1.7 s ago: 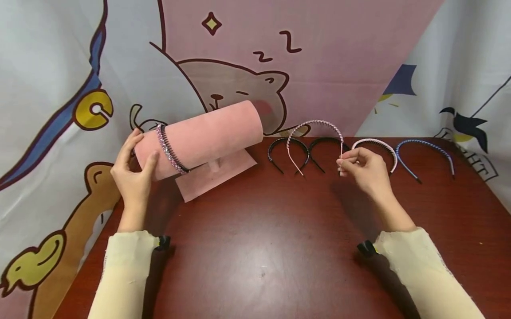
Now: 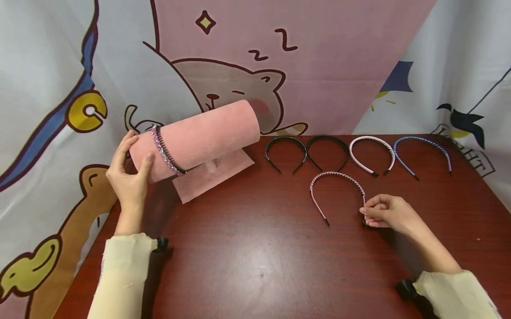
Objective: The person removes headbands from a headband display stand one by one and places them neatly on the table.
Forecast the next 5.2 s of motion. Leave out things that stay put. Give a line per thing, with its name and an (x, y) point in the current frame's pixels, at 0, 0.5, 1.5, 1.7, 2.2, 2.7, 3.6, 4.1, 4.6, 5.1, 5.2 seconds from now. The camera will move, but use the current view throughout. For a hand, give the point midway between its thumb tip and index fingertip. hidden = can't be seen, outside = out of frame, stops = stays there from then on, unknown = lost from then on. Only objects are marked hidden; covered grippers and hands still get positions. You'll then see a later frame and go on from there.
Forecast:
purple sparkly toothed headband: (164, 152) (164, 152) (164, 152) (164, 152) (164, 152) (164, 152) (164, 152) (155, 154) (150, 155) (153, 156) (159, 156)
right hand: (369, 210) (367, 209) (378, 198) (375, 193) (343, 183) (283, 181) (193, 194) (180, 185) (168, 183) (172, 185) (179, 182)

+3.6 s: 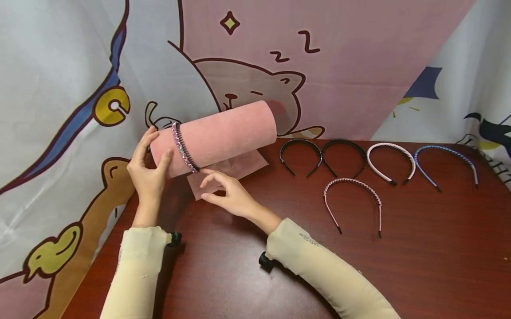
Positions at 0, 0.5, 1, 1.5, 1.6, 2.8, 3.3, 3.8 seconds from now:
purple sparkly toothed headband: (182, 148) (174, 150) (169, 151) (172, 152) (178, 152) (223, 132) (245, 124) (290, 111)
right hand: (207, 191) (196, 182) (185, 179) (188, 182) (195, 179) (239, 151) (260, 141) (307, 125)

